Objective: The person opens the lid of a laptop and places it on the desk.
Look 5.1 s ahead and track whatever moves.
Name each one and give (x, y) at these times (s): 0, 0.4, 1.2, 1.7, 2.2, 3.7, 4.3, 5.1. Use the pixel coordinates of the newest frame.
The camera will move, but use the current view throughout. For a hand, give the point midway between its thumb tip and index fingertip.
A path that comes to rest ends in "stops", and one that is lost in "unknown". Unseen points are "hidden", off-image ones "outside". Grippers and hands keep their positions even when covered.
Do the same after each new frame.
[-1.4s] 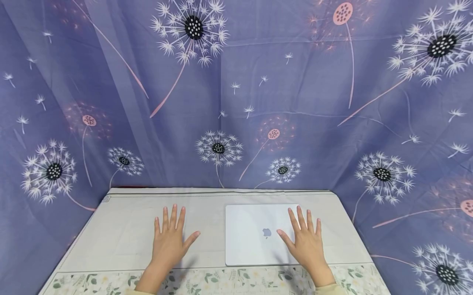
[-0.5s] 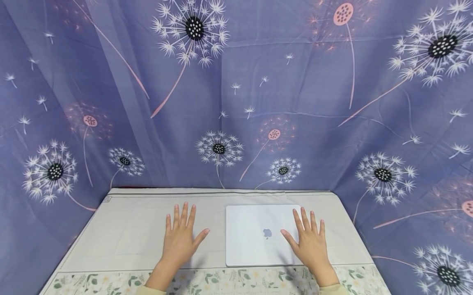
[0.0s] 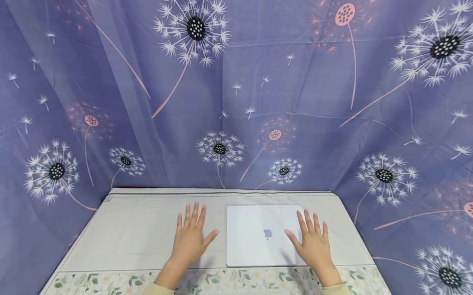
silver Apple laptop: (266, 235) (266, 235) (266, 235) (266, 235) (267, 235) (262, 235) (262, 235) (254, 235)
left hand: (213, 218) (220, 221) (230, 228) (231, 233) (233, 238) (232, 244) (232, 245) (222, 246)
right hand: (294, 221) (297, 223) (303, 227) (305, 231) (308, 236) (304, 238) (303, 238) (294, 238)

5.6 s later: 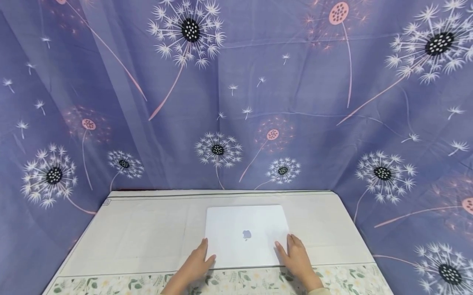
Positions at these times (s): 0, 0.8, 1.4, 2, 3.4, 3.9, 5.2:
silver Apple laptop: (246, 236) (235, 237) (227, 238) stops
left hand: (214, 248) (201, 249) (193, 251) (192, 256) (192, 261) unknown
right hand: (286, 239) (273, 241) (265, 241) (262, 243) (235, 259) (231, 261) (231, 257)

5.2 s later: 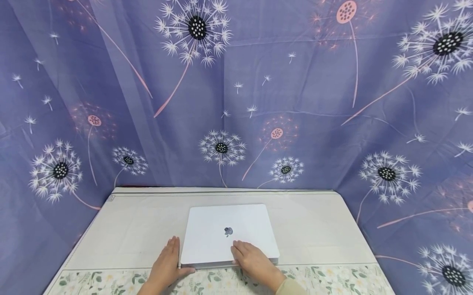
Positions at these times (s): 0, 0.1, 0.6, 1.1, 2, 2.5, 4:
silver Apple laptop: (229, 235) (229, 235) (229, 234) (230, 233) (228, 233) (229, 232) (228, 225)
right hand: (234, 255) (234, 254) (233, 249) (235, 243) (234, 224) (234, 216) (236, 184)

